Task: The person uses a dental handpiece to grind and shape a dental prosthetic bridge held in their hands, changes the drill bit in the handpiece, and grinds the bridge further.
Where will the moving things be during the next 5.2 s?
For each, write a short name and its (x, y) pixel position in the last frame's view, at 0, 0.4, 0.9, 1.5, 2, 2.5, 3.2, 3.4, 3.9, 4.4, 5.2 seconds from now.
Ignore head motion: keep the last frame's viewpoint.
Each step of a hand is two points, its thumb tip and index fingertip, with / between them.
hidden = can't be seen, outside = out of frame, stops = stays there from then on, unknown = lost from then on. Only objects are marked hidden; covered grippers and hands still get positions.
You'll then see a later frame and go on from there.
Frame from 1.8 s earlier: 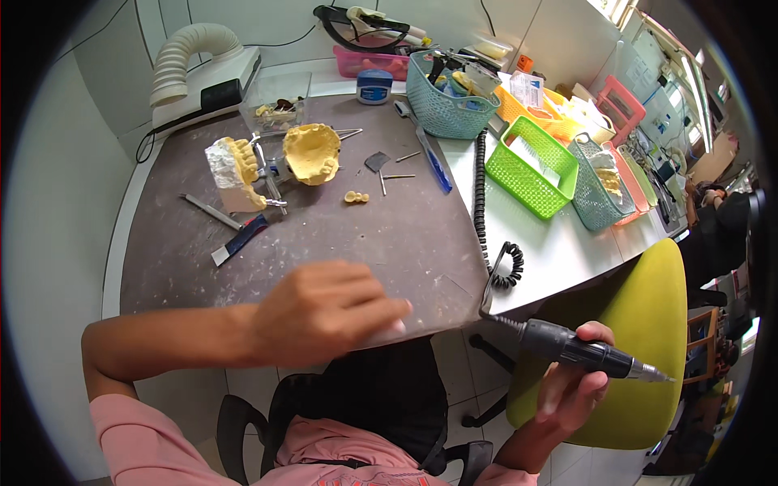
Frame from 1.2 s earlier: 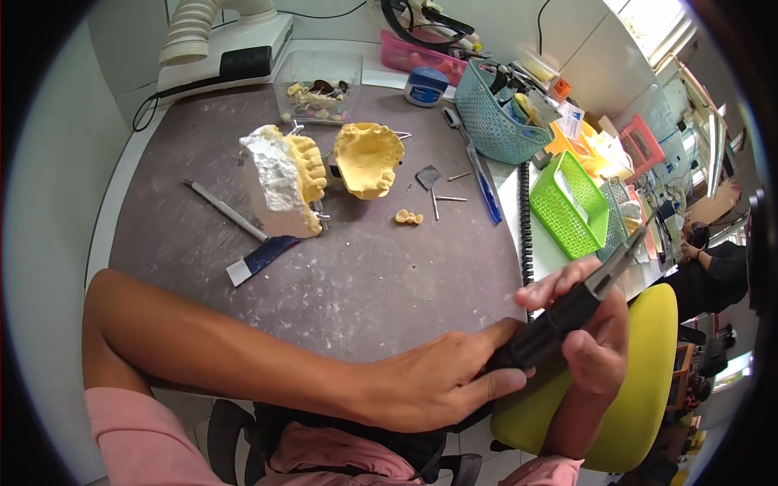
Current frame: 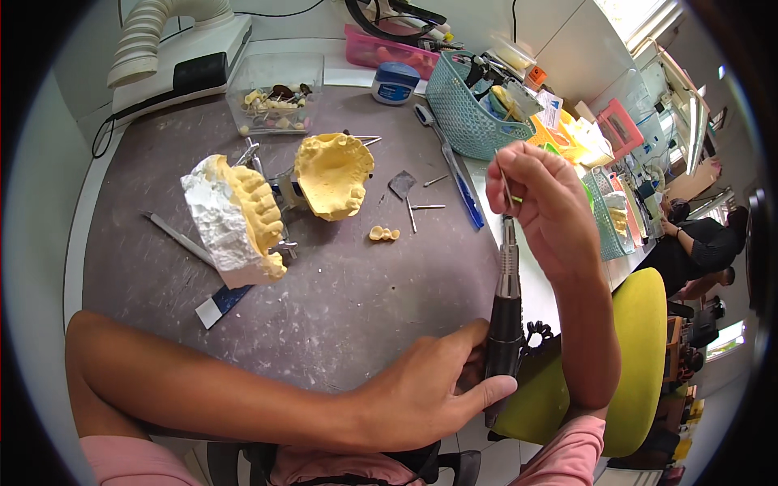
slim metal bur: (506, 194) (473, 194) (443, 194) stops
metal bur with blue-grey tip: (428, 207) (428, 207) (428, 207) (428, 207) (422, 207) (512, 176) (516, 199) (514, 200) (513, 211) (503, 219) (494, 214)
slim metal bur: (435, 180) (435, 180) (439, 160) hidden hidden (447, 192) stops
right hand: (506, 153)/(489, 172) (446, 184)/(458, 183) (454, 176)/(453, 166) (450, 197)/(448, 180) (445, 208)/(440, 194) (515, 177)/(507, 151) (520, 184)/(510, 168) (520, 183)/(510, 169) (521, 187)/(512, 176) (504, 209)/(502, 198) (515, 239)/(515, 250)

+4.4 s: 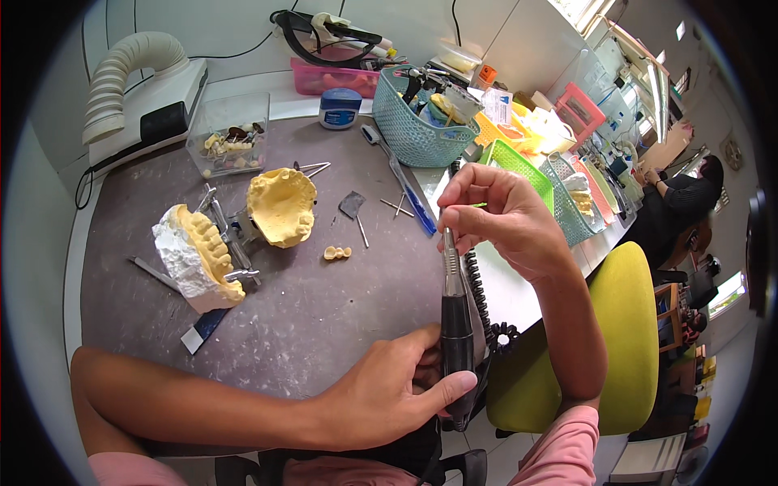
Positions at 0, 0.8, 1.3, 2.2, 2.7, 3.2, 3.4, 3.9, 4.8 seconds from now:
black and silver dental handpiece: (456, 321) (456, 319) (452, 321) (455, 323) (477, 444) (537, 379) (531, 363) (453, 363) (464, 429)
ivory dental bridge: (337, 253) (337, 253) (337, 253) (337, 253) (337, 253) (375, 308) (396, 336) (376, 351) (378, 351)
metal bur with blue-grey tip: (446, 222) (440, 218) (426, 221) (425, 238) outside (452, 346) (482, 265) (388, 267) (415, 348)
left hand: (474, 375)/(465, 358) (475, 370)/(466, 355) (471, 359)/(471, 341) (471, 373)/(488, 336) (434, 382)/(476, 354) (372, 297)/(378, 276) (393, 326)/(397, 309) (373, 335)/(380, 302) (374, 365)/(392, 333)
right hand: (446, 212)/(446, 202) (463, 240)/(469, 250) (431, 291)/(460, 307) (501, 380)/(470, 372) (492, 474)/(437, 479) (545, 401)/(499, 335) (524, 371)/(501, 306) (390, 348)/(407, 328) (397, 392)/(432, 372)

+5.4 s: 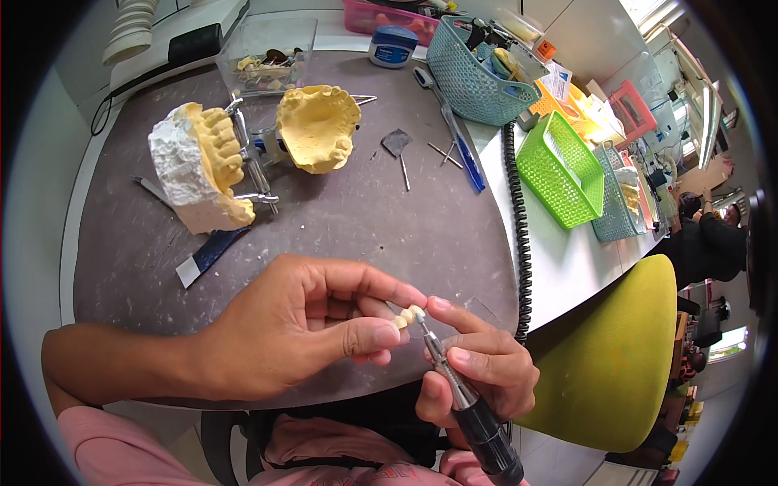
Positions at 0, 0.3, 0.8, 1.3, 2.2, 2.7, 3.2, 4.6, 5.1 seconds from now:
left hand: (401, 334)/(416, 306) (401, 339)/(416, 304) (400, 338)/(413, 308) (401, 338)/(415, 308) (400, 338)/(414, 308) (397, 341)/(412, 304) (396, 340)/(411, 304) (394, 344)/(417, 308) (391, 353)/(418, 307)
right hand: (414, 375)/(455, 349) (407, 369)/(453, 355) (407, 373)/(451, 357) (408, 372)/(451, 355) (406, 380)/(449, 350) (401, 386)/(448, 352) (404, 384)/(448, 352) (411, 388)/(452, 355) (412, 388)/(455, 354)

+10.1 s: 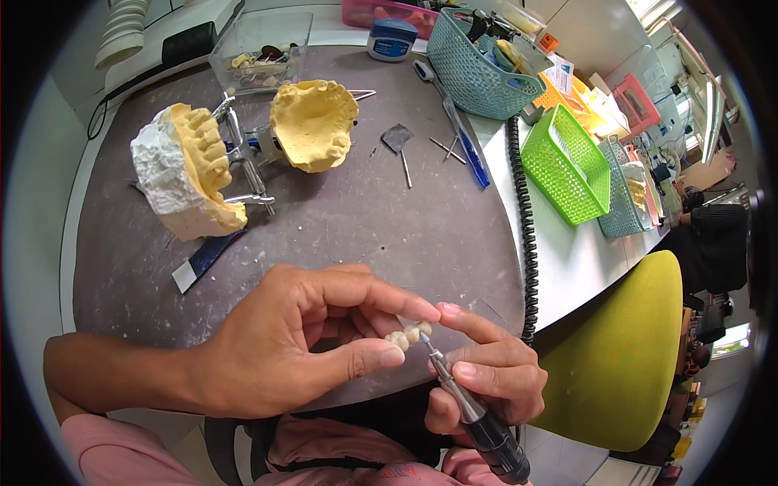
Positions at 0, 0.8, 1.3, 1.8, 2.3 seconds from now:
black and silver dental handpiece: (480, 422) (475, 421) (476, 422) (476, 423) (505, 413)
metal bur with blue-grey tip: (427, 341) (419, 342) (418, 342) (417, 341) (511, 304)
right hand: (416, 392)/(456, 369) (412, 393)/(451, 370) (412, 392)/(451, 369) (413, 391)/(452, 368) (444, 378)/(490, 348)

